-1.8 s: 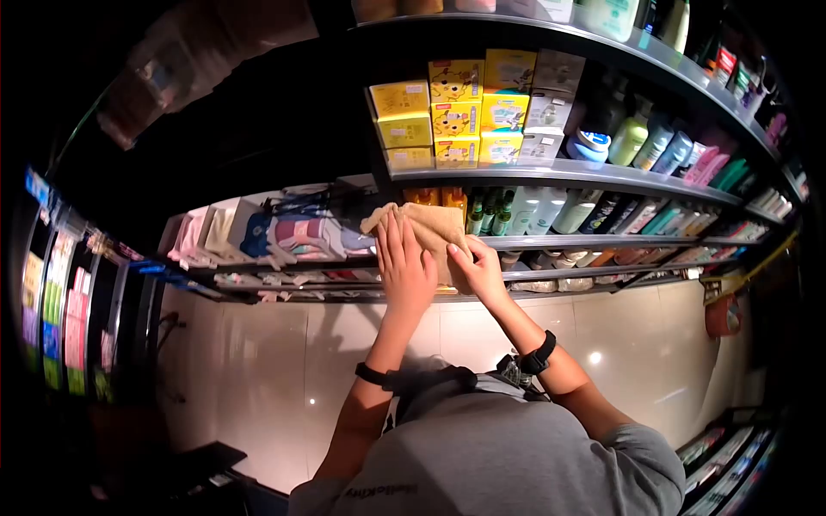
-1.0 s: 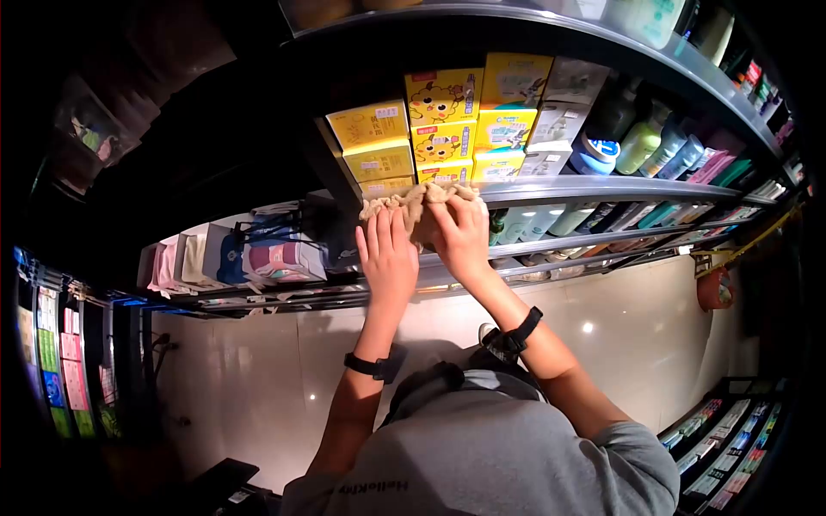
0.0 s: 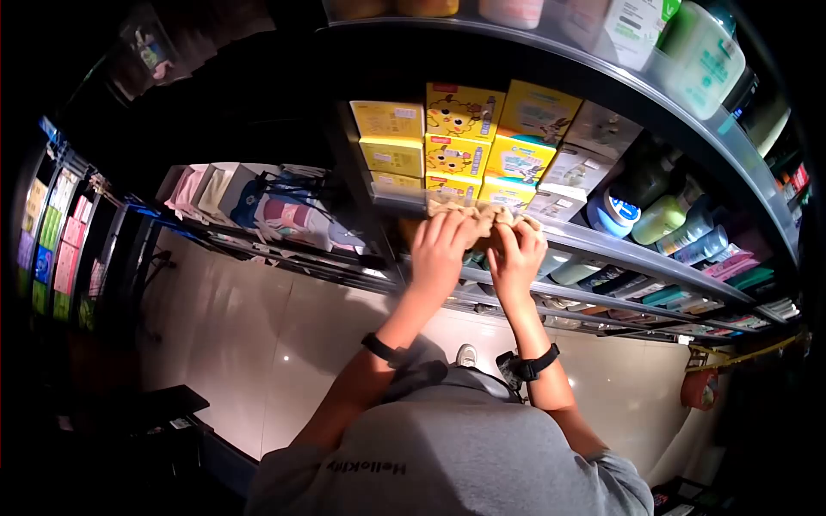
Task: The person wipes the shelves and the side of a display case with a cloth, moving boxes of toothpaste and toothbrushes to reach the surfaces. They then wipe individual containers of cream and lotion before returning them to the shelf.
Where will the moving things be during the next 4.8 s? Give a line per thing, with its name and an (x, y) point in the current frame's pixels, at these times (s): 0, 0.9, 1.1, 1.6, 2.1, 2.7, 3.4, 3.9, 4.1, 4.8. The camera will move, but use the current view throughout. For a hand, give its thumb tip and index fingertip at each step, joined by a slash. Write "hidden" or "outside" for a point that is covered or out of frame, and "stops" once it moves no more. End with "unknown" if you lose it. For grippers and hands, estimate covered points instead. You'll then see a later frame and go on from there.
beige cleaning cloth: (485, 219) (552, 231) (590, 244) (490, 216) (485, 215) (547, 230) (503, 222) (579, 239) (617, 249) (635, 280)
left hand: (464, 234)/(469, 217) (534, 256)/(547, 242) (569, 266)/(585, 253) (479, 236)/(483, 216) (481, 234)/(478, 222) (531, 245)/(535, 237) (490, 236)/(489, 223) (570, 254)/(568, 240) (609, 265)/(607, 246) (648, 338)/(663, 324)
right hand: (491, 246)/(500, 221) (548, 253)/(559, 235) (586, 263)/(600, 248) (494, 247)/(499, 223) (488, 244)/(489, 223) (543, 246)/(554, 229) (506, 249)/(511, 223) (576, 263)/(583, 241) (611, 277)/(622, 255) (645, 305)/(631, 280)

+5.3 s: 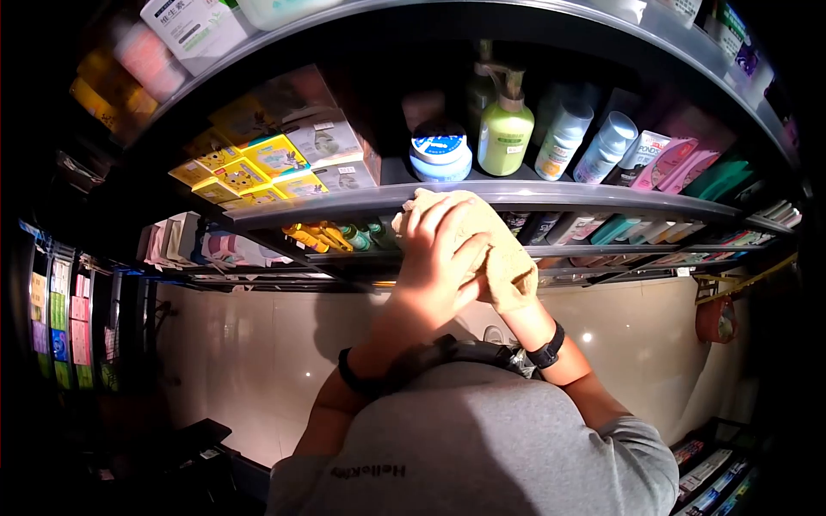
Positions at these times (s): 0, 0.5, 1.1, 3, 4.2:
beige cleaning cloth: (488, 239) (478, 250) (517, 288) (521, 180) (577, 209)
blue cream jar with white lid: (440, 155) (440, 155) (440, 155) (459, 229) (537, 243)
left hand: (478, 273)/(486, 235) (566, 337)/(576, 286) (462, 241)/(463, 242) (494, 267)/(434, 174) (551, 285)/(541, 193)
right hand: (482, 257)/(469, 210) (477, 280)/(473, 240) (495, 292)/(477, 249) (497, 246)/(486, 176) (582, 264)/(532, 198)

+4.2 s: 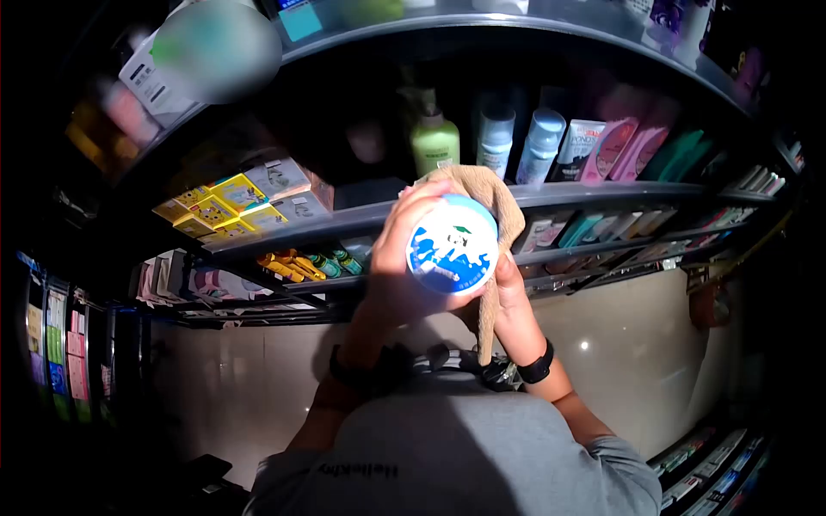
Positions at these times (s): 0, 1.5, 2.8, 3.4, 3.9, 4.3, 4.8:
beige cleaning cloth: (498, 206) (535, 210) (419, 347) (369, 340) (369, 390) (377, 414) (384, 389)
blue cream jar with white lid: (452, 243) (504, 260) (368, 385) (329, 387) (332, 400) (316, 410) (321, 390)
left hand: (477, 282)/(443, 195) (496, 277)/(461, 231) (386, 398)/(374, 347) (343, 401)/(301, 356) (355, 401)/(333, 378) (337, 443)/(290, 369) (324, 417)/(309, 336)
right hand: (500, 257)/(460, 205) (542, 231)/(526, 210) (405, 356)/(405, 314) (389, 348)/(345, 326) (328, 396)/(343, 376) (388, 373)/(347, 346) (327, 414)/(361, 362)

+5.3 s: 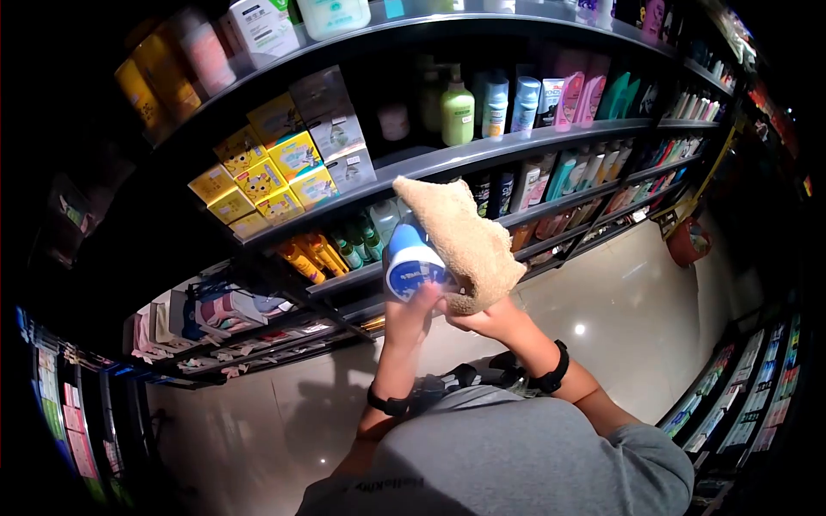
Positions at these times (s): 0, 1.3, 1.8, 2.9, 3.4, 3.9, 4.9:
beige cleaning cloth: (467, 241) (452, 252) (473, 240) (441, 256) (445, 246) (463, 242) (461, 236)
blue cream jar with white lid: (414, 262) (455, 303) (430, 264) (387, 260) (396, 253) (420, 268) (411, 260)
left hand: (431, 284)/(409, 243) (447, 294)/(428, 243) (411, 275)/(397, 245) (387, 270)/(345, 247) (407, 273)/(351, 236) (450, 277)/(404, 224) (430, 288)/(370, 233)
right hand: (437, 304)/(439, 255) (464, 290)/(444, 246) (440, 294)/(448, 242) (440, 289)/(420, 267) (423, 279)/(420, 240) (453, 271)/(442, 246) (440, 294)/(439, 238)

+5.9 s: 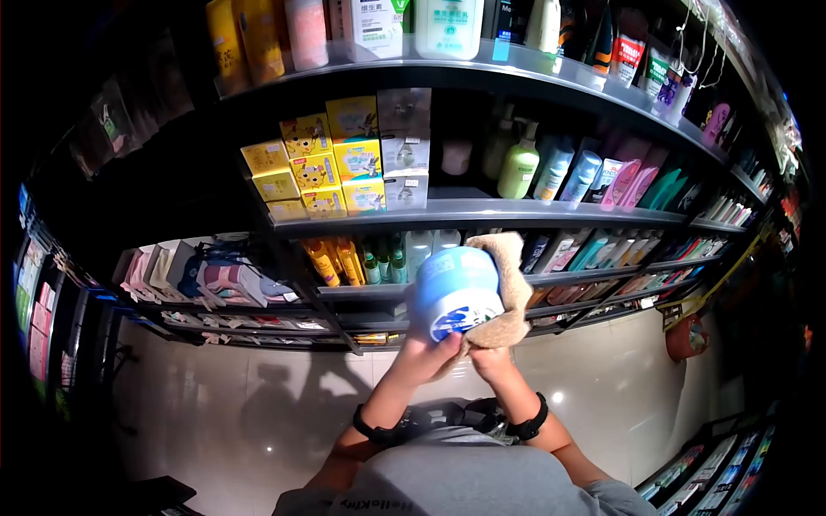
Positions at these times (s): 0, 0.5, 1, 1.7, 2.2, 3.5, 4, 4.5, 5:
beige cleaning cloth: (508, 286) (498, 293) (499, 293) (511, 299) (509, 293) (496, 310) (509, 296) (513, 320) (499, 297)
blue cream jar with white lid: (458, 293) (459, 314) (452, 287) (471, 322) (483, 340) (451, 307) (467, 319) (481, 304) (469, 279)
left hand: (455, 331)/(442, 288) (477, 322)/(456, 273) (447, 305)/(430, 270) (488, 353)/(454, 301) (483, 373)/(469, 315) (459, 340)/(425, 270) (474, 351)/(455, 286) (496, 337)/(449, 268) (485, 307)/(448, 243)
right hand: (449, 336)/(470, 287) (488, 316)/(486, 292) (451, 344)/(478, 280) (506, 310)/(496, 280) (520, 295)/(498, 289) (489, 320)/(474, 290) (501, 299)/(493, 287) (517, 297)/(487, 286) (505, 257)/(479, 258)

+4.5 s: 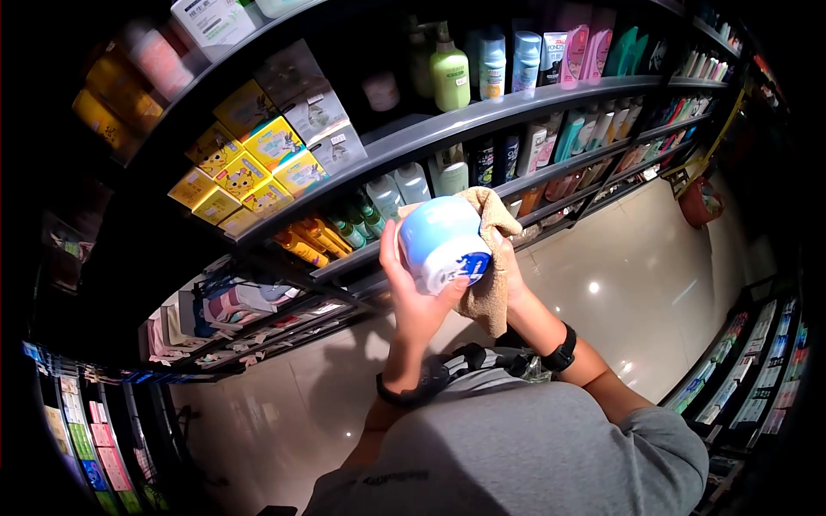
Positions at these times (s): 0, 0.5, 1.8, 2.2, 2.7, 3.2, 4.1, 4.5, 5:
beige cleaning cloth: (493, 245) (471, 223) (508, 126) (526, 122) (540, 115) (531, 66) (519, 59) (504, 64) (495, 81)
blue cream jar with white lid: (443, 243) (425, 216) (398, 105) (415, 99) (399, 101) stops
green pump lotion bottle: (449, 75) (449, 75) (449, 75) (449, 75) (450, 70) (476, 79) (489, 117) (477, 121) (457, 106)
left hand: (472, 275)/(391, 216) (457, 239)/(381, 189) (412, 114)/(384, 85) (426, 102)/(398, 80) (475, 79)/(438, 72) (491, 90)/(456, 55) (514, 150)/(466, 104) (490, 145)/(461, 113) (484, 134)/(438, 91)
right hand: (488, 217)/(451, 216) (461, 177)/(434, 188) (544, 135)/(517, 124) (544, 103)/(515, 103) (569, 94)/(540, 80) (501, 91)/(495, 57) (508, 61)/(505, 40) (511, 62)/(496, 47) (489, 89)/(469, 72)

